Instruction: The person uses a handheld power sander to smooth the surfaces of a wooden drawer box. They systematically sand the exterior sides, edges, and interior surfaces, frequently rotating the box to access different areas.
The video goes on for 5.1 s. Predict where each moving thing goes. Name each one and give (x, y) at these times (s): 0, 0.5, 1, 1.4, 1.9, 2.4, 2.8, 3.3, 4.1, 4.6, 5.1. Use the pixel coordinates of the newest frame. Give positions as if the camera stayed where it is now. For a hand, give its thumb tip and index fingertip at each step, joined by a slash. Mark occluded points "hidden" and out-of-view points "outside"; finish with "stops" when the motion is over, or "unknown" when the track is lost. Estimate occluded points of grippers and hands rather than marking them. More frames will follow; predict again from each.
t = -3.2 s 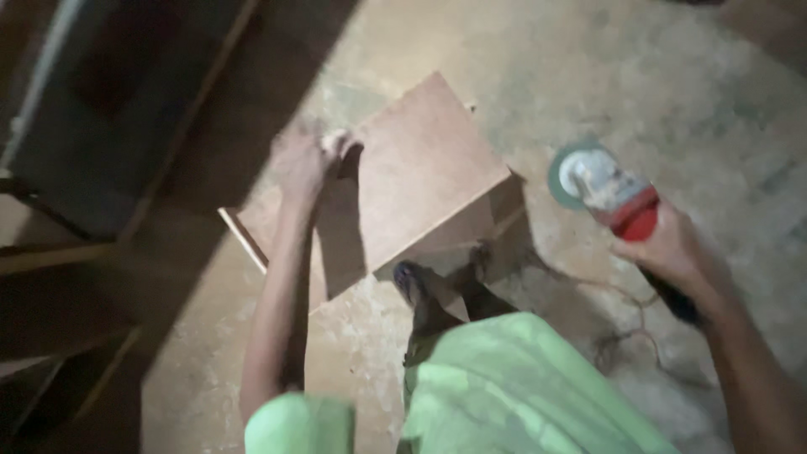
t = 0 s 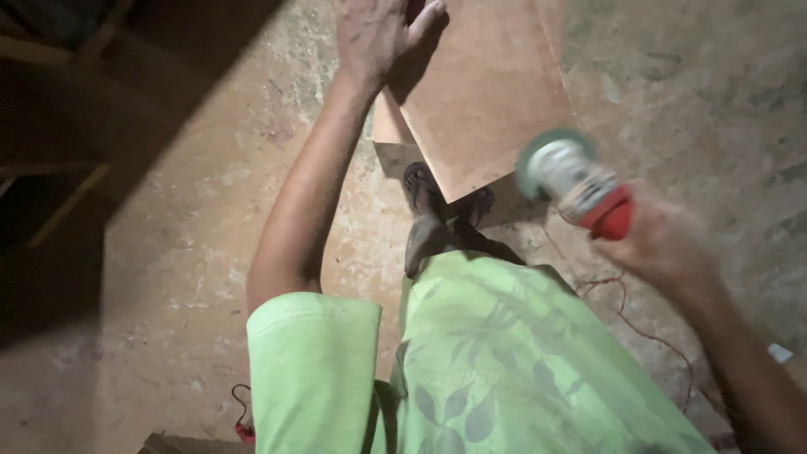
plywood drawer box: hidden (446, 51) (428, 18) (426, 33) outside outside (450, 32) (461, 70) (439, 71) (451, 13) (471, 70)
red power sander with green disc: (586, 195) (586, 195) (693, 202) (696, 242) (718, 227) (736, 168) (718, 191) (706, 294) (716, 255) (722, 206) (597, 179)
right hand: (589, 242)/(624, 198) (587, 238)/(613, 196) (656, 238)/(702, 210) (658, 265)/(696, 248) (675, 248)/(711, 242) (689, 212)/(729, 196) (671, 228)/(716, 208) (651, 308)/(697, 301) (654, 283)/(703, 270) (664, 237)/(713, 219) (579, 225)/(623, 188)

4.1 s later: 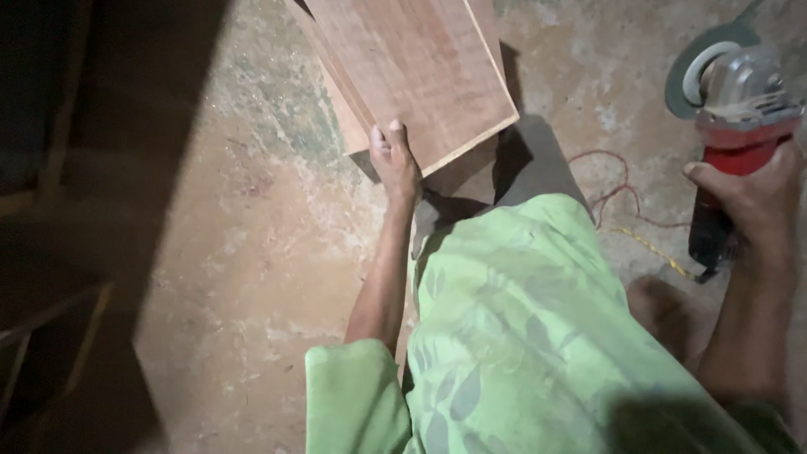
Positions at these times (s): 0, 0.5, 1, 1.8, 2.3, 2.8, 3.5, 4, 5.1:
plywood drawer box: (410, 63) (399, 4) (435, 50) (455, 64) (458, 59) (442, 51) (418, 35) (415, 29) (519, 17)
red power sander with green disc: (744, 126) (730, 79) (599, 102) (520, 170) (516, 175) (568, 125) (530, 159) (623, 77) (630, 99)
left hand: (395, 126)/(401, 134) (405, 101)/(416, 105) (396, 73)/(397, 85) (399, 57)/(390, 52) (399, 58)/(392, 58) (397, 61)/(384, 56) (392, 63)/(370, 51) (394, 64)/(382, 57) outside
right hand: (694, 176)/(736, 145) (685, 130)/(724, 94) (600, 152)/(626, 101) (546, 200)/(551, 154) (539, 203)/(544, 161) (582, 162)/(595, 124) (564, 185)/(564, 146) (634, 121)/(649, 85) (629, 145)/(655, 95)

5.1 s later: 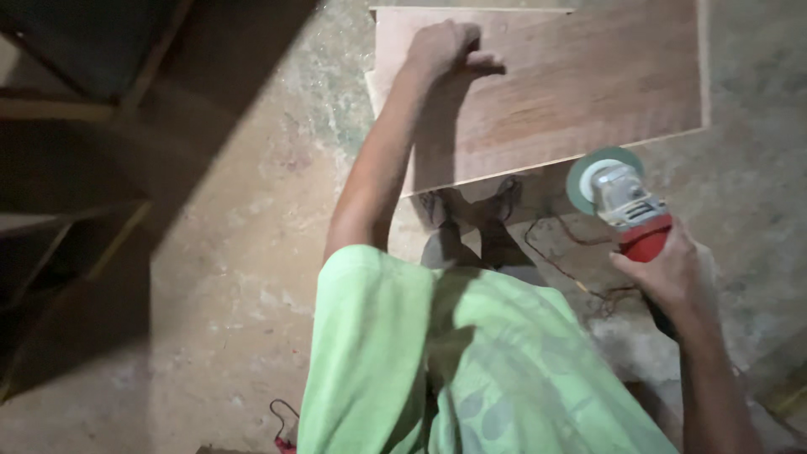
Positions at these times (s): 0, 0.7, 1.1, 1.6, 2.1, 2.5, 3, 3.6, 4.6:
plywood drawer box: (555, 95) (526, 94) (532, 93) (535, 97) (543, 102) (537, 98) (530, 106) (520, 101) (442, 94)
red power sander with green disc: (630, 212) (452, 224) (481, 215) (586, 196) (540, 205) (644, 181) (749, 169) (730, 166) (749, 220)
left hand: (482, 57)/(463, 50) (399, 88)/(380, 60) (400, 92)/(380, 61) (390, 95)/(377, 65) (467, 68)/(443, 39) (460, 69)/(439, 46) (447, 73)/(432, 51) (444, 70)/(430, 50) (519, 49)/(483, 48)
right hand: (613, 257)/(658, 217) (472, 257)/(480, 217) (493, 252)/(511, 213) (578, 240)/(612, 202) (550, 248)/(574, 215) (638, 225)/(675, 187) (722, 211)/(769, 187) (715, 210)/(753, 181) (712, 247)/(751, 238)

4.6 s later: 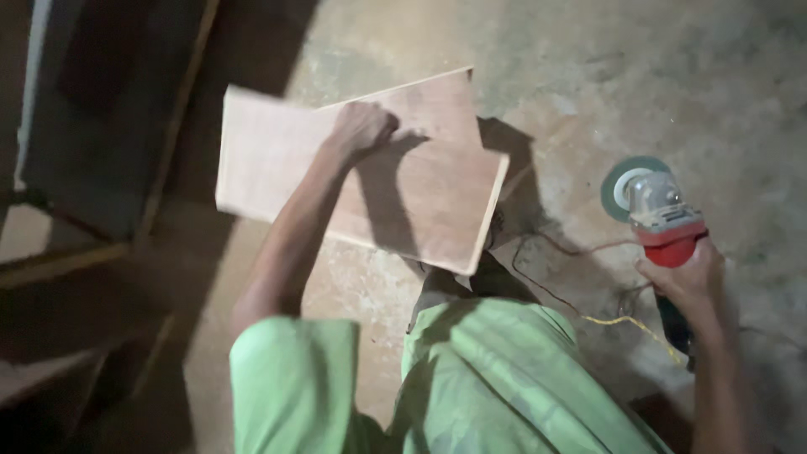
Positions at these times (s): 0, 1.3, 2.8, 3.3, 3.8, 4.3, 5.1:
plywood drawer box: (359, 183) (381, 180) (372, 165) (378, 173) (374, 175) (360, 171) (335, 144)
red power sander with green disc: (663, 223) (418, 285) (506, 228) (416, 283) (457, 256) (538, 226) (606, 232)
left hand: (410, 132)/(384, 137) (329, 174)/(305, 154) (324, 176)/(294, 154) (325, 174)/(296, 150) (324, 175)/(294, 153) (366, 236)/(334, 207) (457, 258)/(452, 213)
right hand: (638, 257)/(674, 239) (433, 317)/(439, 275) (511, 271)/(532, 226) (437, 312)/(440, 273) (469, 291)/(482, 253) (527, 270)/(555, 233) (584, 268)/(612, 244)

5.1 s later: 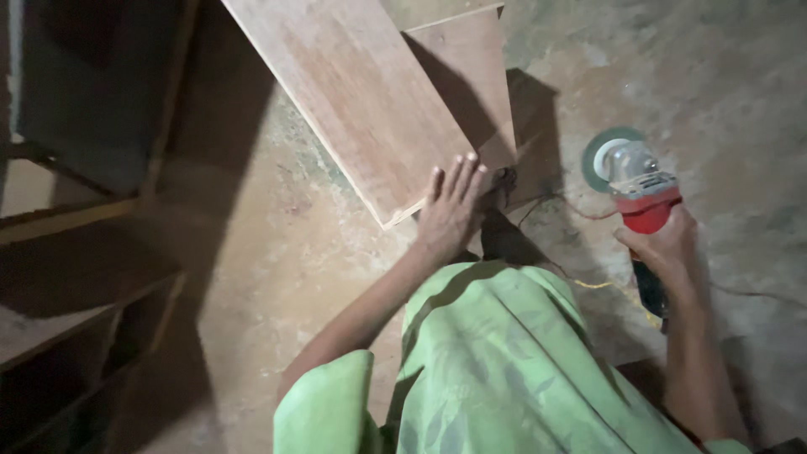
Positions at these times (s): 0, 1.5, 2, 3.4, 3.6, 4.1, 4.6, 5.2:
plywood drawer box: (353, 88) outside (356, 71) (375, 116) (378, 120) (377, 123) (377, 117) (372, 111)
red power sander with green disc: (643, 189) (679, 167) (662, 160) (462, 222) (447, 235) (442, 239) (438, 238) (504, 202)
left hand: (482, 216)/(479, 167) outside/(273, 39) (368, 194)/(376, 206) (354, 174)/(361, 188) (353, 175)/(361, 190) (351, 177)/(360, 192) (353, 176)/(363, 191) (352, 180)/(356, 195)
right hand: (617, 227)/(648, 202) (642, 201)/(667, 182) (633, 204)/(667, 178) (483, 263)/(487, 211) (468, 272)/(469, 222) (463, 274)/(466, 225) (457, 274)/(467, 230) (512, 247)/(532, 202)

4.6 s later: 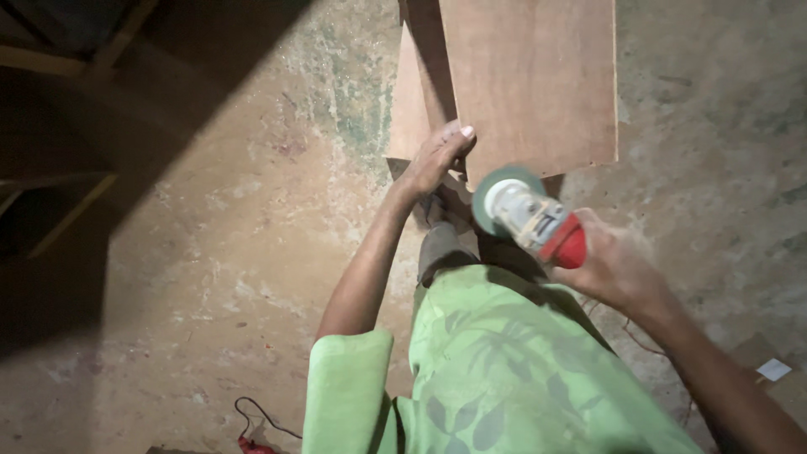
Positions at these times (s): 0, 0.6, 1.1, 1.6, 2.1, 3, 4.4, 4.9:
plywood drawer box: (527, 76) (515, 68) (504, 62) (502, 43) (511, 23) (573, 79) (566, 44) (566, 52)
red power sander with green disc: (540, 224) (621, 209) (626, 214) (658, 201) (697, 204) (690, 228) (561, 178) (675, 153)
left hand: (467, 129)/(465, 149) (457, 134)/(451, 152) (453, 132)/(445, 153) (450, 132)/(446, 153) (469, 130)/(458, 133) (440, 27)/(423, 29) outside/(430, 7) outside/(425, 5)
right hand: (552, 266)/(576, 225) (618, 254)/(648, 217) (625, 260)/(658, 217) (652, 246)/(685, 214) (670, 251)/(710, 210) (662, 276)/(712, 235) (568, 225)/(591, 180) (670, 206)/(707, 165)

